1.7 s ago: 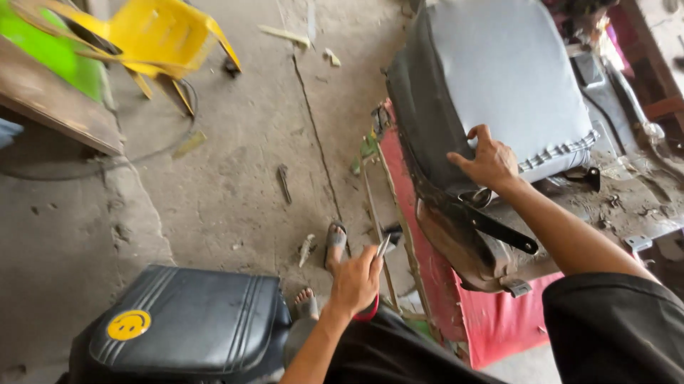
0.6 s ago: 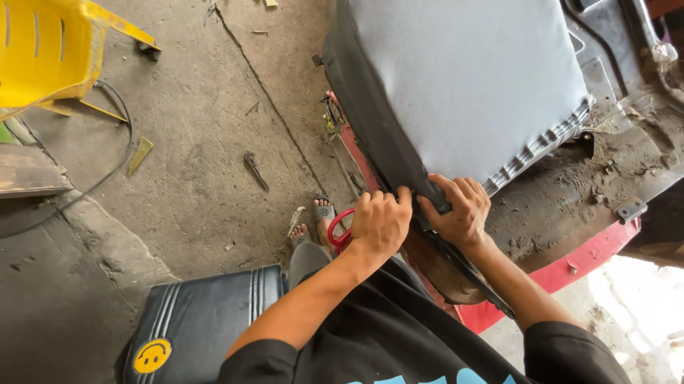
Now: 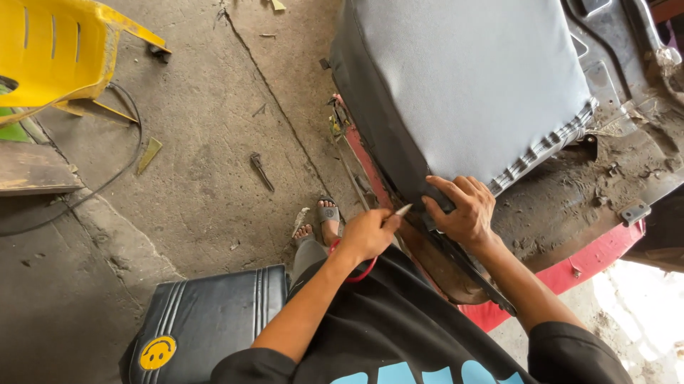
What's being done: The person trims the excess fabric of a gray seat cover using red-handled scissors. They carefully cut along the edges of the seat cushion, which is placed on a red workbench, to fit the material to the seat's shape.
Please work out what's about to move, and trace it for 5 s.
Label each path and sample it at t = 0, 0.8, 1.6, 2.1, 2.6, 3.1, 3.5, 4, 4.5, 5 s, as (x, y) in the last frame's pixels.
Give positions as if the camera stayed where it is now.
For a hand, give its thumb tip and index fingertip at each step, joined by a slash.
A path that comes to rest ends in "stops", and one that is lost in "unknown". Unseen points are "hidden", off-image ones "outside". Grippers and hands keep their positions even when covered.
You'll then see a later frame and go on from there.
red-handled scissors: (376, 239) (328, 168) (342, 164) (293, 192) (307, 196) (294, 114) (304, 88) (346, 74) (391, 76) (373, 80)
left hand: (404, 217)/(394, 230) (371, 150)/(371, 139) (380, 132)/(371, 146) (295, 171)/(311, 163) (278, 226)/(295, 211) (272, 130)/(269, 115) (268, 74)/(279, 65) (310, 54)/(307, 51) (366, 58)/(356, 40) (343, 61)/(333, 58)
right hand: (424, 196)/(428, 178) (392, 134)/(397, 105) (390, 135)/(394, 105) (325, 184)/(323, 168) (330, 176)/(311, 183) (386, 132)/(389, 133) (389, 129)/(387, 130) (380, 133)/(373, 134) stops

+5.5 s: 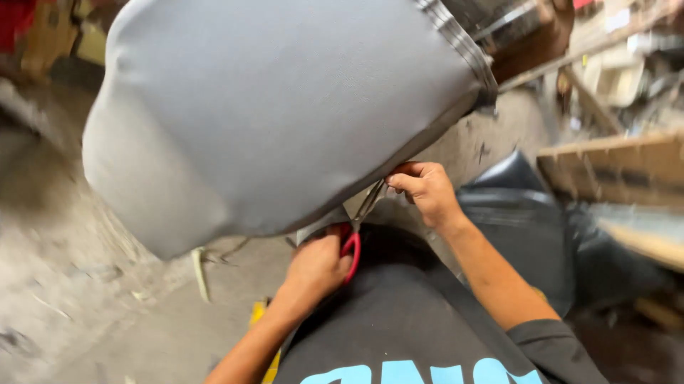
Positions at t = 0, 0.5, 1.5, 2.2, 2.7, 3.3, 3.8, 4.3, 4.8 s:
red-handled scissors: (356, 225) (345, 230) (343, 249) (351, 233) (357, 221) (375, 180) (373, 184) (395, 179) (407, 159)
left hand: (353, 258)/(337, 252) (323, 241)/(319, 236) (316, 261)/(328, 256) (330, 250)/(328, 242) (337, 230)/(337, 236) (379, 198)/(363, 194) (377, 205)/(361, 200) (409, 192)/(393, 190) (429, 155)/(419, 164)
right hand: (388, 180)/(388, 179) (404, 182)/(397, 179) (381, 165)/(385, 172) (376, 170)/(369, 163) (372, 158)/(369, 161) (367, 168)/(374, 162) (371, 189)/(383, 182) (373, 192)/(384, 187) (365, 185)/(372, 186)

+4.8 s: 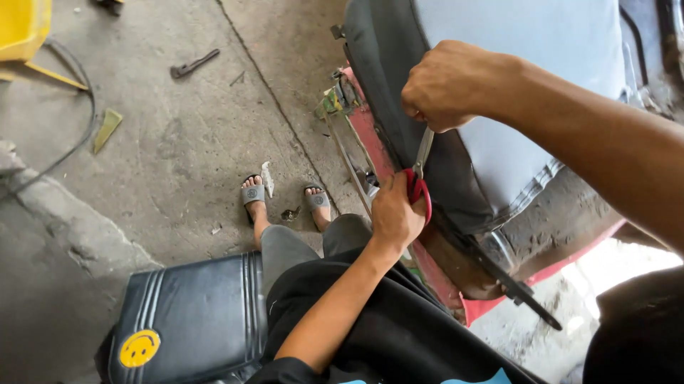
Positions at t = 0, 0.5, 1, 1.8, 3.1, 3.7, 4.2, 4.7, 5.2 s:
red-handled scissors: (418, 171) (432, 169) (440, 167) (437, 164) (415, 132) (367, 190) (393, 174) (386, 179) (410, 171)
left hand: (421, 193)/(409, 184) (442, 198)/(428, 190) (450, 193)/(436, 191) (455, 193)/(428, 183) (397, 149)/(401, 138) (359, 200)/(351, 188) (353, 169)/(377, 157) (358, 204)/(359, 196) (377, 187)/(376, 186)
right hand: (443, 107)/(448, 112) (439, 108)/(448, 113) (434, 106)/(449, 112) (440, 102)/(455, 109) (441, 100)/(442, 109) (472, 265)/(468, 249) (449, 202)/(446, 203) (446, 187)/(450, 189) (442, 189)/(441, 187)

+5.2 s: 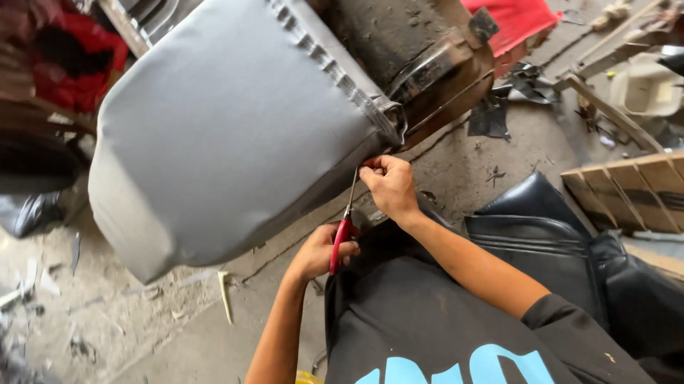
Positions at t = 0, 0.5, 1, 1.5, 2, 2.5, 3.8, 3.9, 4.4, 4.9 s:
red-handled scissors: (347, 213) (342, 216) (337, 216) (332, 211) (326, 203) (327, 196) (354, 138) (356, 137) (351, 136) (331, 138)
left hand: (361, 250)/(363, 241) (351, 246)/(355, 236) (341, 247)/(346, 245) (331, 248)/(335, 246) (317, 238)/(319, 239) (314, 233)/(318, 233) (334, 107)/(338, 111) (337, 109)/(340, 110) (345, 103)/(342, 107) (310, 103)/(321, 104)

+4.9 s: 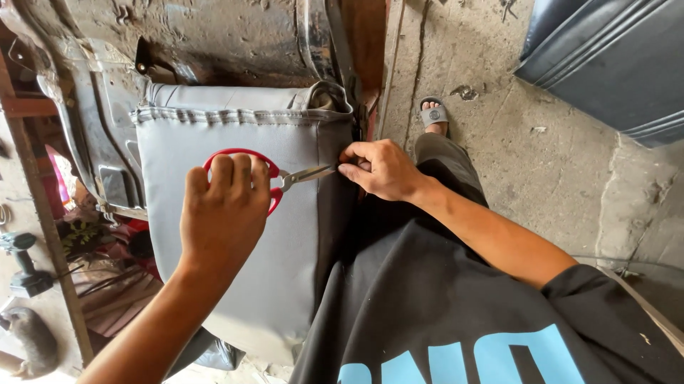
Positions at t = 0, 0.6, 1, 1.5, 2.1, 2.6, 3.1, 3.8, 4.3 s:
red-handled scissors: (285, 179) (290, 183) (296, 204) (322, 215) (349, 195) (361, 166) (363, 159) (363, 365) (320, 345)
left hand: (241, 175)/(250, 165) (245, 181)/(251, 180) (258, 218)/(262, 213) (303, 241)/(308, 243) (345, 218)/(349, 215) (373, 176)/(363, 186) (374, 166)/(362, 176) (344, 358)/(351, 341) (336, 319)/(328, 319)
right hand: (343, 168)/(343, 165) (343, 165)/(340, 164) (340, 161)/(342, 163) (338, 155)/(340, 155) (335, 152)/(341, 153) (336, 153)/(340, 153) (336, 158)/(340, 157) (357, 66)/(339, 41) (429, 32)/(424, 38)

